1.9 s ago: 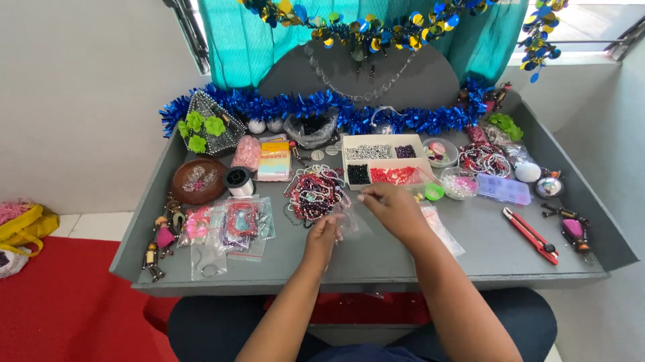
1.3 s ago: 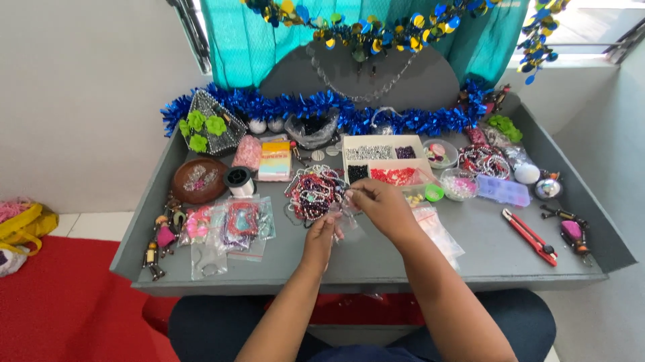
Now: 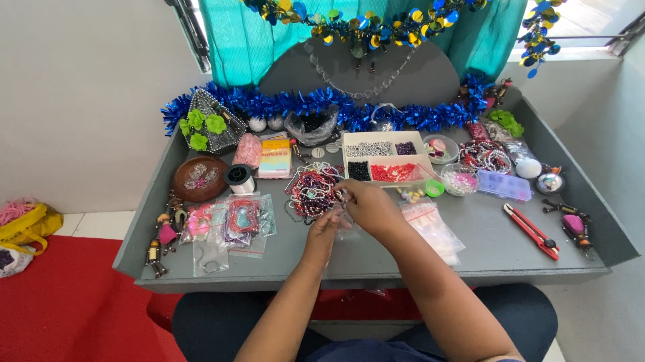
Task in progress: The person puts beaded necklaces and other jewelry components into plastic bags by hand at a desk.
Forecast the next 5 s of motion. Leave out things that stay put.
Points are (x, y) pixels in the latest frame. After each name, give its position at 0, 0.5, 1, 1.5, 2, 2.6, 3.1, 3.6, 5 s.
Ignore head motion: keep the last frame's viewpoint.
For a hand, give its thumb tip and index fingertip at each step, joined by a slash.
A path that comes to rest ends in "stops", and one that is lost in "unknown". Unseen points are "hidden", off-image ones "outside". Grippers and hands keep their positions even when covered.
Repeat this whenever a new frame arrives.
clear zip plastic bag: (345, 223) (346, 230) (349, 237) (349, 237) (348, 235) (345, 247) (345, 236) (345, 210) (360, 206)
dark beaded bracelet: (343, 201) (343, 215) (354, 229) (352, 225) (352, 224) (354, 233) (354, 229) (350, 217) (357, 226)
left hand: (336, 214)/(343, 210) (342, 216)/(345, 208) (355, 224)/(353, 219) (347, 223)/(346, 218) (348, 219)/(347, 214) (348, 227)/(345, 224) (345, 227)/(344, 224) (343, 228)/(342, 226) (354, 227)/(356, 231)
right hand: (350, 204)/(336, 189) (349, 209)/(342, 210) (351, 206)/(339, 203) (354, 206)/(342, 199) (350, 216)/(345, 210) (354, 216)/(355, 215) (356, 215)/(356, 216) (359, 200)/(358, 198) (352, 225)/(351, 219)

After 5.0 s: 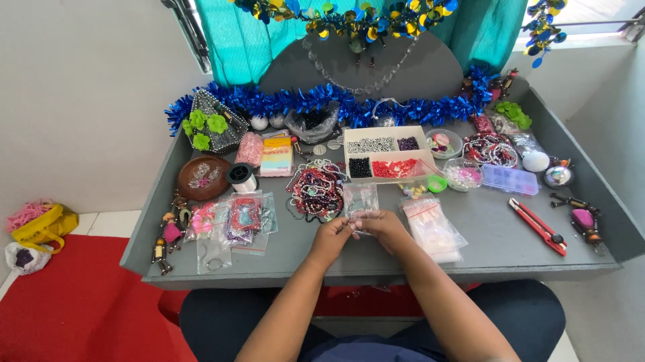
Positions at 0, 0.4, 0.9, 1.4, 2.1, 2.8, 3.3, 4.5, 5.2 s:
clear zip plastic bag: (361, 203) (370, 208) (374, 217) (376, 219) (373, 242) (377, 246) (376, 246) (371, 240) (365, 237)
dark beaded bracelet: (359, 223) (367, 229) (370, 230) (371, 232) (373, 247) (377, 254) (377, 254) (373, 250) (369, 248)
left hand: (355, 223)/(358, 228) (359, 231)/(363, 231) (358, 237)/(365, 233) (358, 239)/(365, 234) (350, 218)/(357, 219) (354, 224)/(356, 230) (353, 225)/(355, 233) (352, 225)/(354, 232) (347, 225)/(348, 233)
right hand: (353, 222)/(352, 216) (359, 222)/(359, 219) (365, 214)/(367, 212) (370, 211)/(369, 208) (363, 216)/(361, 215) (360, 223)/(359, 220) (357, 225)/(357, 222) (359, 220)/(359, 221) (366, 211)/(365, 211)

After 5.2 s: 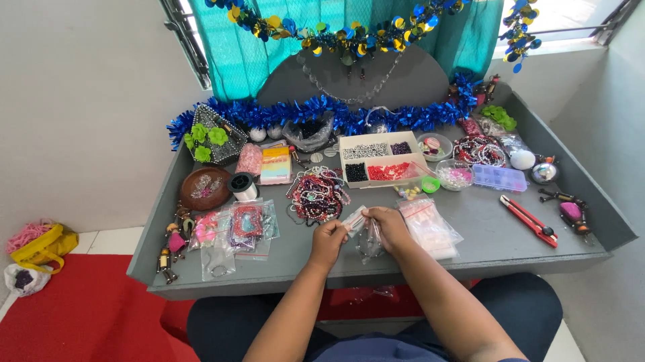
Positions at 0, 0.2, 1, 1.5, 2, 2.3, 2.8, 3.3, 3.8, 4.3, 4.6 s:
clear zip plastic bag: (364, 233) (363, 232) (370, 248) (372, 238) (337, 211) (269, 214) (281, 230) stops
dark beaded bracelet: (368, 243) (366, 241) (371, 253) (373, 246) (338, 215) (270, 220) (282, 233) stops
clear zip plastic bag: hidden hidden hidden hidden hidden hidden hidden (425, 225) (437, 218) (359, 216) (359, 223)
left hand: (347, 227)/(348, 235) (346, 224)/(349, 229) (353, 229)/(352, 230) (353, 227)/(352, 230) (332, 216)/(333, 217) (248, 209)/(252, 204) (227, 199)/(213, 188) (346, 219)/(348, 211) (354, 226)/(358, 224) (349, 217)/(354, 215) (344, 215)/(351, 217)
right hand: (364, 213)/(364, 214) (367, 212)/(366, 212) (356, 221)/(355, 220) (371, 216)/(368, 214) (379, 205)/(371, 208) (376, 208)/(369, 208) (365, 212)/(361, 212) (424, 220)/(438, 216) (443, 207)/(444, 212) (364, 211)/(371, 199) (370, 215)/(371, 210)

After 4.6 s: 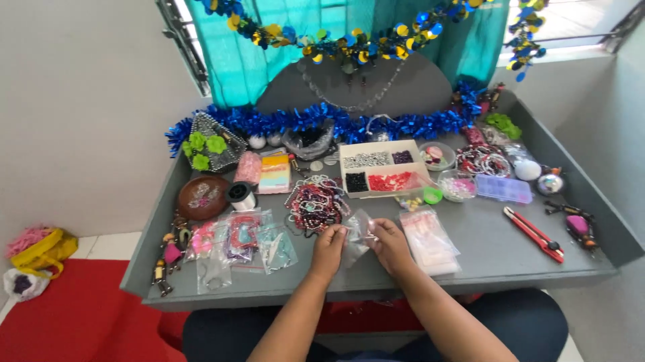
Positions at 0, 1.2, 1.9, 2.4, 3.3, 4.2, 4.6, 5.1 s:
clear zip plastic bag: (358, 235) (357, 228) (358, 228) (364, 221) (355, 221) stops
left hand: (343, 228)/(349, 230) (356, 239)/(343, 212) (359, 238)/(354, 238) (354, 237)/(355, 237) (347, 237)/(346, 244) (351, 236)/(356, 246) (345, 231)/(354, 248) (361, 237)/(360, 242)
right hand: (369, 228)/(371, 222) (368, 232)/(372, 227) (353, 239)/(359, 236) (354, 242)/(355, 240) (364, 234)/(366, 233) (361, 235)/(363, 222) (355, 238)/(361, 222) (361, 234)/(360, 231)

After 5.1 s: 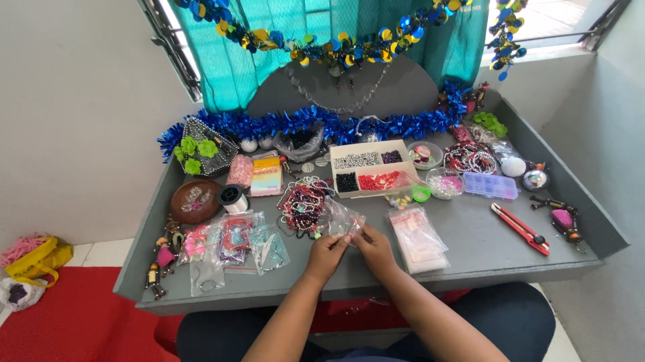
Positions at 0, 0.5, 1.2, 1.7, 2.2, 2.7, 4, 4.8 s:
clear zip plastic bag: (342, 219) (327, 231) (323, 231) (305, 229) (313, 229) (316, 228) (315, 227) (319, 230)
red beaded bracelet: hidden hidden hidden hidden hidden hidden (351, 228) (336, 231)
left hand: (352, 234)/(352, 239) (329, 227)/(333, 222) (325, 225)/(329, 238) (304, 224)/(307, 231) (314, 221)/(321, 229) (317, 222)/(326, 225) (318, 221)/(323, 233) (317, 222)/(325, 237)
right hand: (352, 232)/(351, 228) (337, 247)/(343, 224) (346, 227)/(341, 219) (320, 228)/(318, 220) (319, 223)/(325, 219) (325, 223)/(333, 218) (344, 219)/(344, 215) (340, 234)/(340, 237)

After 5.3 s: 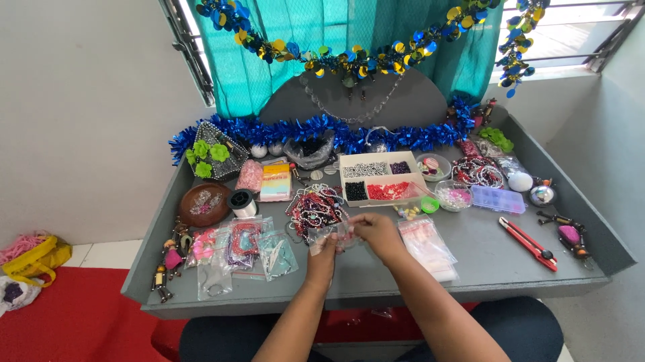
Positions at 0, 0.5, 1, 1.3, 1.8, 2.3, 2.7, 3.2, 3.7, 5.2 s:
clear zip plastic bag: (333, 237) (332, 237) (333, 237) (369, 235) (354, 278) (353, 274) (354, 273) (355, 269) (354, 270) (351, 262)
red beaded bracelet: (346, 239) (344, 239) (343, 239) (384, 225) (356, 264) (354, 255) (358, 257) (358, 257) (356, 259) (351, 267)
left hand: (336, 230)/(343, 239) (343, 233)/(343, 235) (348, 238)/(347, 231) (328, 233)/(337, 223) (364, 257)/(364, 263) (366, 259)/(362, 262) (365, 260)/(362, 261) (364, 260)/(363, 258) (364, 258)/(363, 253) (348, 241)/(350, 240)
right hand: (353, 230)/(347, 223) (353, 234)/(345, 217) (354, 241)/(339, 217) (390, 228)/(373, 216) (365, 250)/(344, 244) (361, 247)/(343, 247) (367, 249)/(350, 242) (363, 240)/(346, 226) (361, 239)/(344, 225) (358, 242)/(354, 238)

